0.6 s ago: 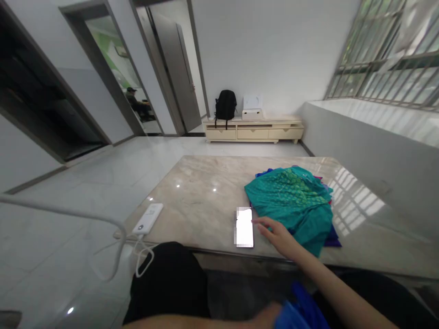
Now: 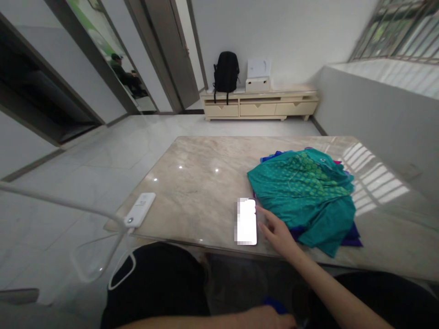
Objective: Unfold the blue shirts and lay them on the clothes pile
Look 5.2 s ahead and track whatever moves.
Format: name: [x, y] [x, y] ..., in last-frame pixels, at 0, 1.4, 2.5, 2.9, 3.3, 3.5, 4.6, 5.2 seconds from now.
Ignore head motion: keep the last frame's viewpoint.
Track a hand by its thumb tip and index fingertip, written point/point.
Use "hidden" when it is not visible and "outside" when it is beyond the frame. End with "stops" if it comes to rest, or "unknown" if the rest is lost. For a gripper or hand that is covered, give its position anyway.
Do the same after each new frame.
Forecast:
blue T-shirt: hidden [263, 298] [290, 320] [292, 322] [292, 323] [292, 322] [293, 322] [288, 309]
right hand: [258, 224]/[254, 211] [259, 228]/[251, 221] [258, 229]/[250, 221] [259, 227]/[251, 221] [258, 228]/[251, 216] [258, 229]/[251, 216] [257, 230]/[251, 214] [256, 231]/[249, 219]

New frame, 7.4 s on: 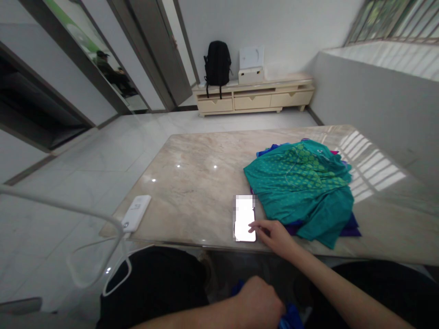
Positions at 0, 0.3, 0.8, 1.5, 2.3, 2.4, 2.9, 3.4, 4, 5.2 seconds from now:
right hand: [255, 229]/[248, 229] [256, 232]/[248, 233] [258, 227]/[249, 220] [256, 227]/[249, 222] [256, 227]/[248, 221] [257, 227]/[249, 218] [258, 226]/[250, 220] [258, 226]/[250, 218] [259, 226]/[250, 217] [256, 226]/[249, 221]

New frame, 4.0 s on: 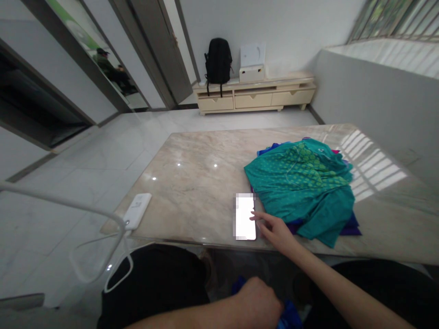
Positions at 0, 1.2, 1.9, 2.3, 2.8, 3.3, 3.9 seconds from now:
left hand: [274, 327]/[270, 318] [273, 324]/[269, 318] [273, 321]/[269, 318] [272, 322]/[269, 318] [273, 315]/[267, 315] [275, 317]/[268, 318] [272, 319]/[268, 319]

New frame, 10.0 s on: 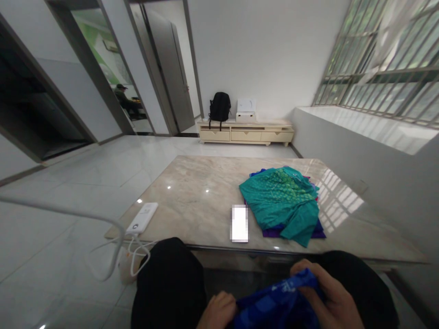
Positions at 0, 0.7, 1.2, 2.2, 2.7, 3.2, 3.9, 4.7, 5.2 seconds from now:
blue T-shirt: [274, 303] [276, 290] [277, 291] [278, 294] [265, 306] [278, 272] [286, 182] [290, 197] [291, 206]
left hand: outside/[239, 326] [227, 317]/[226, 312] [218, 311]/[223, 311] unknown
right hand: [298, 281]/[294, 276] [322, 260]/[321, 256] [324, 257]/[323, 249] [332, 257]/[328, 257] [312, 305]/[312, 312] [348, 283]/[338, 278] [326, 132]/[326, 136] [324, 163]/[322, 167] [316, 205]/[314, 203]

